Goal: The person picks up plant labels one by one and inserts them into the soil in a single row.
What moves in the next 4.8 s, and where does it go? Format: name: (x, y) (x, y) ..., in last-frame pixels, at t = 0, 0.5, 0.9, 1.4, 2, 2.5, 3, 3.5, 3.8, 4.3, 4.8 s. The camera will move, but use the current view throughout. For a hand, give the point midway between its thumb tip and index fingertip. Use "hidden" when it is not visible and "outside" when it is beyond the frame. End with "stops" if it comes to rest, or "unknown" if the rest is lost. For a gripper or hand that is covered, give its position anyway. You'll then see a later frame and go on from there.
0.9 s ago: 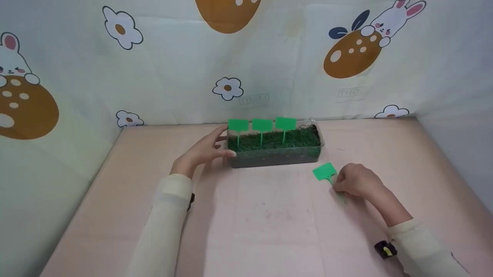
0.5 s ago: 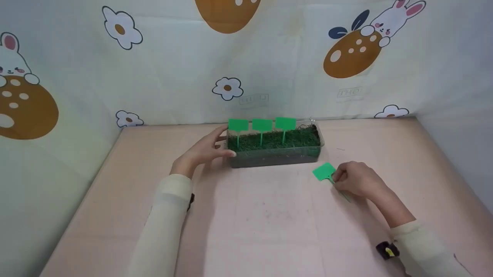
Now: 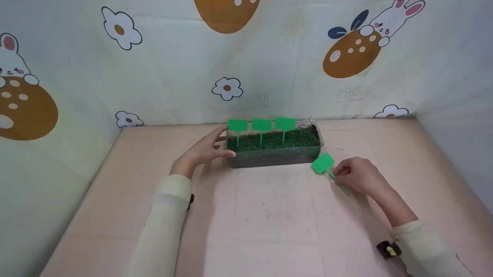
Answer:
green T-shaped plant label: (324, 165) (328, 158) (327, 154) (326, 149) (325, 139) (326, 132) (323, 121) (321, 117) (317, 116) (308, 121) (304, 125)
right hand: (331, 181) (334, 175) (335, 171) (332, 167) (329, 157) (327, 150) (320, 138) (313, 129) (308, 127) (303, 132) (305, 136)

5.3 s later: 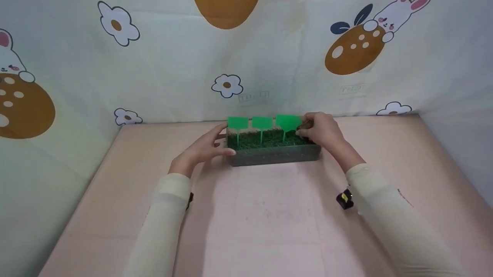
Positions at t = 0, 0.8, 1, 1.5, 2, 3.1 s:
green T-shaped plant label: (292, 124) (304, 122) (308, 122) stops
right hand: (295, 132) (308, 128) (313, 127) (315, 129) (311, 125) (308, 125)

